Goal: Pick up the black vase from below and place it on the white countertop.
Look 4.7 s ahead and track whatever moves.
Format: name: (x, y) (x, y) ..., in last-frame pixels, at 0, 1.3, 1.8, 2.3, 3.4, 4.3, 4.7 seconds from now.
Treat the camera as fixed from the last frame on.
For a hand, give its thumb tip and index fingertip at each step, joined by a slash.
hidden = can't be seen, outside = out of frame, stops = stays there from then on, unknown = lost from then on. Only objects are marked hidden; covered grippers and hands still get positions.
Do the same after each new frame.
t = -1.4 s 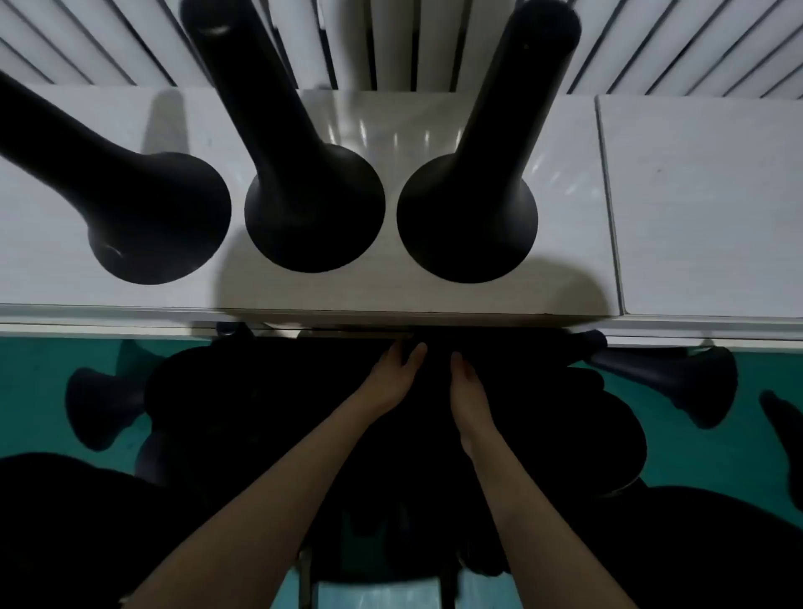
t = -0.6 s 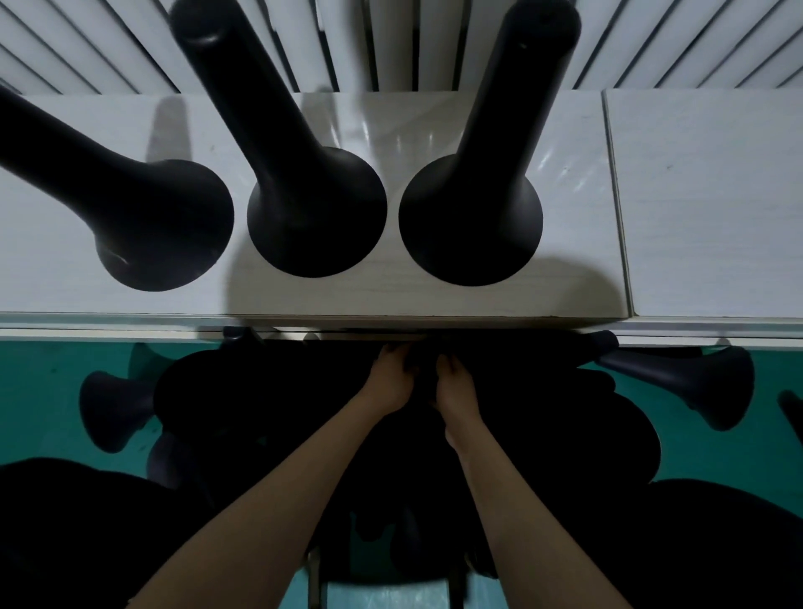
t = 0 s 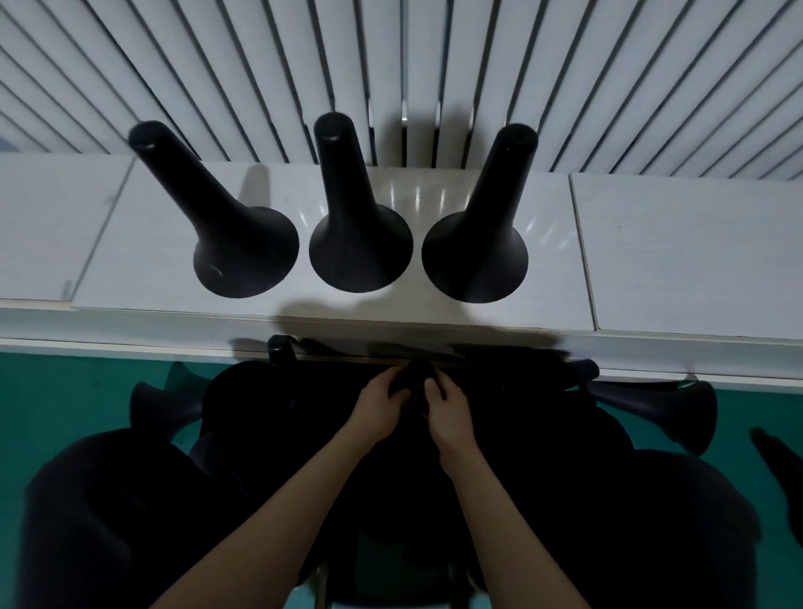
black flared vase: (415, 402) (389, 315) (332, 162) (331, 136) (364, 231) (364, 235) (362, 228)
left hand: (403, 393)/(407, 370) (338, 299)/(354, 252) (232, 59)/outside (257, 43)/(286, 9) (332, 171)/(347, 166) (318, 226)/(343, 238) (338, 255)/(356, 269)
right hand: (427, 382)/(420, 368) (371, 248)/(363, 228) outside outside/(264, 21) (358, 154)/(348, 157) (417, 224)/(388, 235) (452, 251)/(433, 257)

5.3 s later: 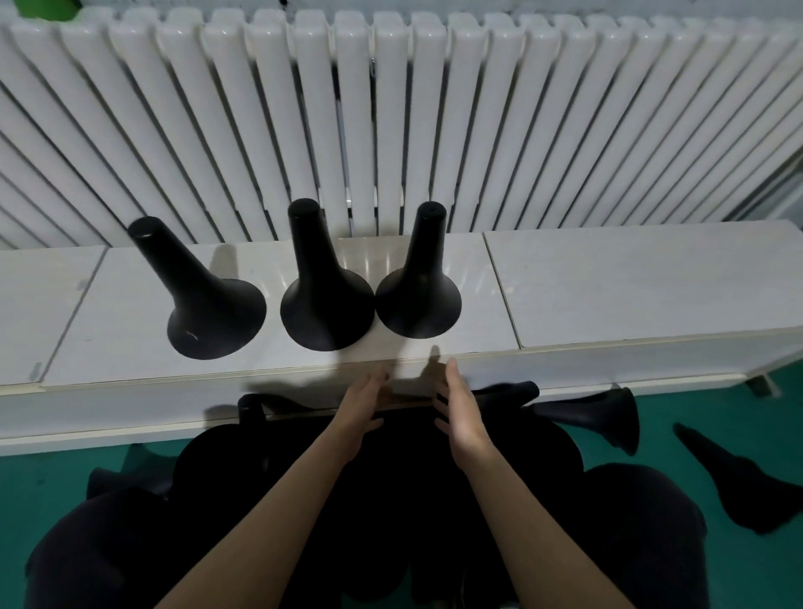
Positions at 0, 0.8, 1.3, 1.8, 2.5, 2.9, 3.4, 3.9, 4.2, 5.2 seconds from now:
black flared vase: (489, 402) (489, 402) (479, 396) (475, 401) (459, 393) (437, 363) (389, 308) (316, 219) (310, 223) (325, 290)
left hand: (384, 366)/(394, 379) (441, 392)/(446, 391) (468, 393)/(475, 391) (445, 407)/(454, 403) (406, 409)/(414, 391) (410, 386)/(392, 356) (382, 336)/(360, 293) (283, 209)/(294, 200) (273, 180)/(298, 201) (287, 226)/(317, 246)
right hand: (451, 359)/(437, 370) (486, 380)/(466, 393) (493, 380)/(475, 392) (486, 380)/(472, 400) (447, 385)/(467, 400) (410, 367)/(434, 368) (357, 311)/(392, 284) (291, 184)/(307, 173) (326, 164)/(309, 173) (326, 236)/(310, 248)

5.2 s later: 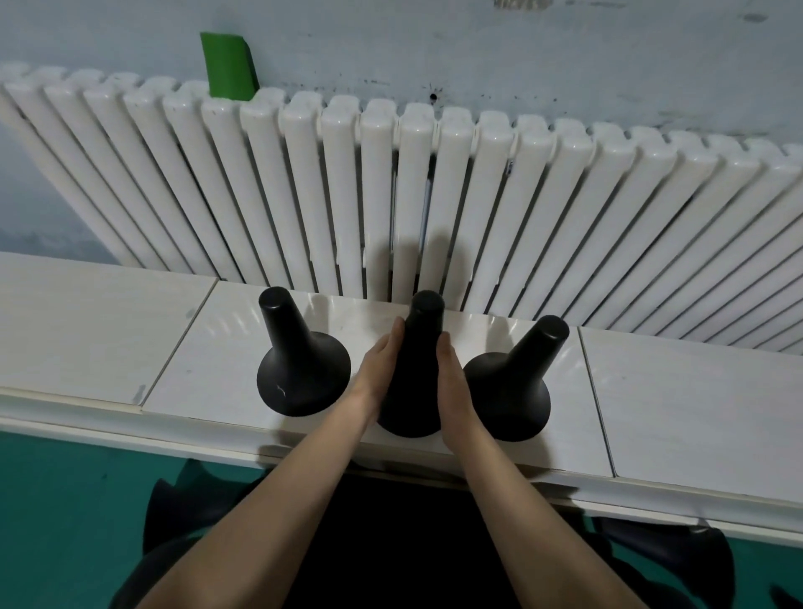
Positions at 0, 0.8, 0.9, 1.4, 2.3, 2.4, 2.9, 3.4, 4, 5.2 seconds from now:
black flared vase: hidden hidden hidden hidden hidden hidden hidden hidden (377, 588) (400, 522)
left hand: (404, 319)/(423, 335) (399, 347)/(422, 366) (399, 352)/(417, 367) (391, 382)/(404, 385) (379, 484)/(381, 498) (378, 485)/(378, 501) (381, 506)/(392, 528) (368, 554)/(371, 564) (361, 565)/(361, 541) (397, 494)/(395, 469)
right hand: (437, 332)/(415, 335) (460, 352)/(435, 361) (464, 362)/(437, 368) (463, 390)/(441, 388) (454, 499)/(443, 510) (453, 504)/(439, 519) (427, 528)/(411, 545) (407, 534)/(389, 558) (392, 551)/(380, 554) (410, 486)/(408, 478)

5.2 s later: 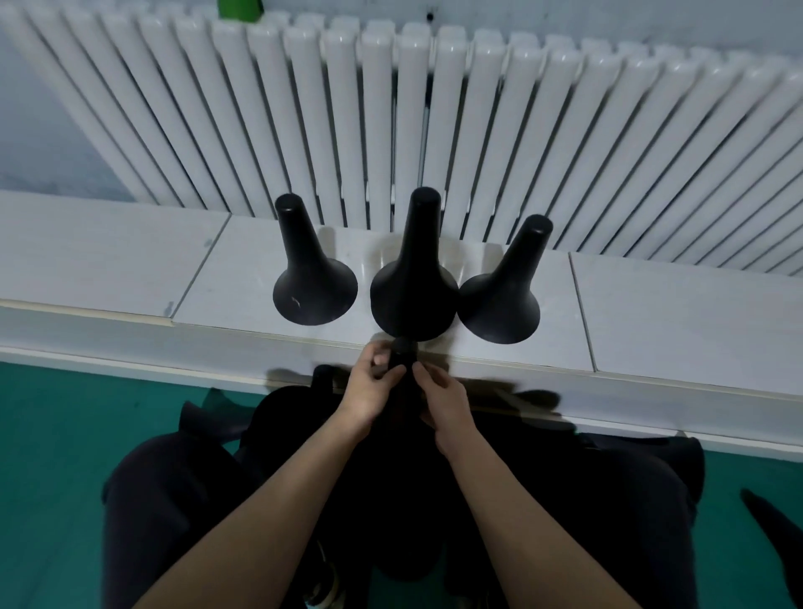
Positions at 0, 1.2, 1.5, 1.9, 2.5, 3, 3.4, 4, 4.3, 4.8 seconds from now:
black flared vase: (404, 396) (470, 287) (470, 232) (448, 203) (424, 236) (420, 280) stops
left hand: (401, 372)/(399, 351) (499, 238)/(509, 242) (508, 168)/(517, 163) (471, 119)/(474, 123) (424, 149)/(436, 161) (416, 197)/(433, 214) (417, 196)/(436, 215) (418, 204)/(426, 230) (424, 211)/(424, 246) (441, 228)/(440, 261)
right hand: (413, 367)/(411, 366) (521, 215)/(483, 230) (544, 146)/(499, 149) (502, 98)/(463, 106) (449, 134)/(427, 150) (438, 195)/(419, 212) (437, 197)/(419, 213) (475, 218)/(444, 247) (498, 220)/(473, 258) (519, 235)/(488, 272)

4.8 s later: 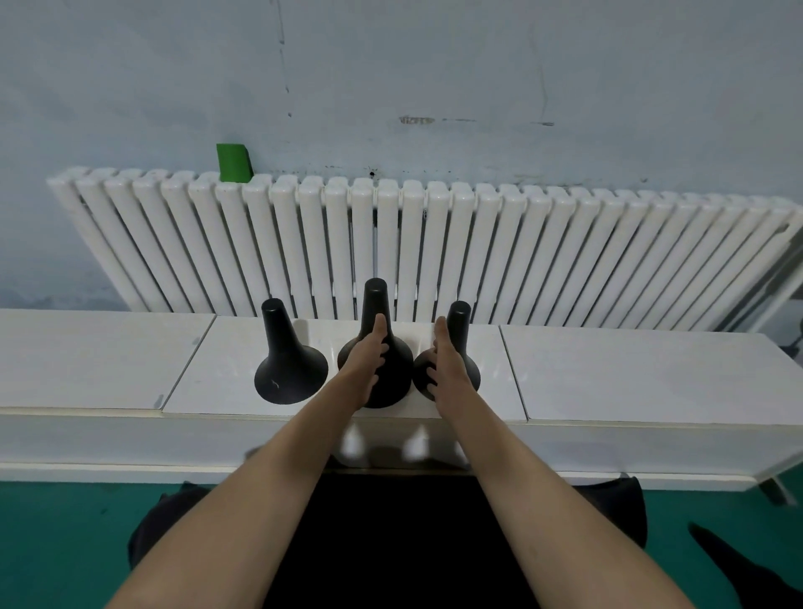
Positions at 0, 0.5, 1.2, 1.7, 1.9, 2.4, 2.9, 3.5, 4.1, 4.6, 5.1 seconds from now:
black flared vase: hidden hidden hidden hidden (556, 522) (556, 522) (559, 520) (550, 516) (546, 484) (541, 431) (498, 367)
left hand: (385, 318)/(389, 341) (411, 365)/(414, 385) (466, 427)/(465, 449) (513, 458)/(508, 477) (526, 467)/(522, 484) (542, 475)/(543, 491) (552, 482)/(539, 508) (532, 499)/(524, 501) (551, 478)/(521, 479) (534, 435)/(522, 427) (493, 369)/(482, 361)
right hand: (437, 319)/(425, 346) (472, 366)/(460, 387) (539, 440)/(528, 461) (592, 458)/(584, 484) (600, 470)/(593, 500) (600, 487)/(596, 518) (595, 494)/(590, 534) (560, 493)/(566, 534) (554, 466)/(559, 491) (547, 408)/(555, 418) (501, 352)/(514, 352)

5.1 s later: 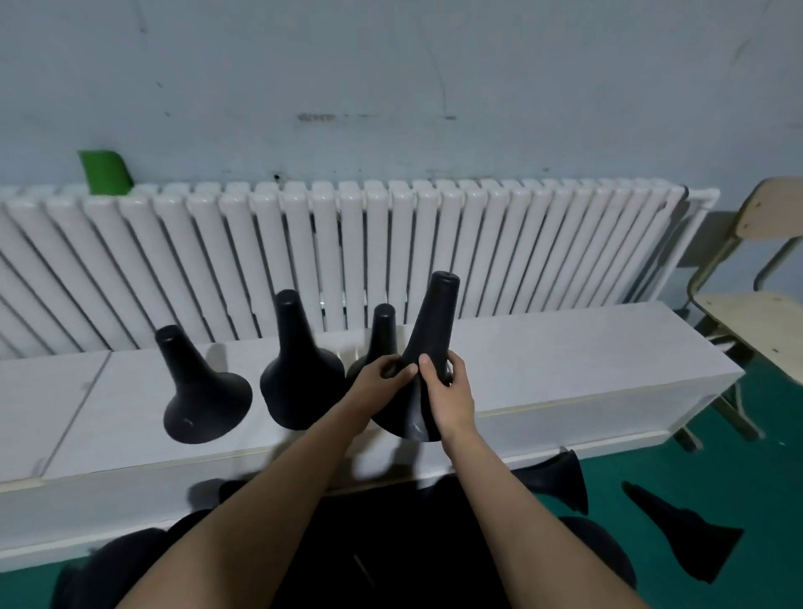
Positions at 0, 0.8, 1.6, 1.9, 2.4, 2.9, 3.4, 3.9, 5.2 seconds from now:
black flared vase: (422, 367) (320, 265) (289, 297) (290, 326) (292, 353) (292, 353) (286, 356) stops
left hand: (416, 370)/(407, 362) (312, 270)/(308, 257) (267, 272)/(284, 290) (275, 293)/(293, 314) (275, 314)/(301, 327) (270, 317)/(297, 332) (258, 312)/(282, 332) (237, 326)/(262, 345) (285, 460)/(297, 477)
right hand: (420, 352)/(437, 349) (321, 266)/(328, 260) (311, 271)/(307, 280) (307, 293)/(299, 308) (309, 317)/(292, 335) (304, 319)/(294, 340) (307, 313)/(295, 329) (303, 323)/(300, 342) (346, 459)/(348, 479)

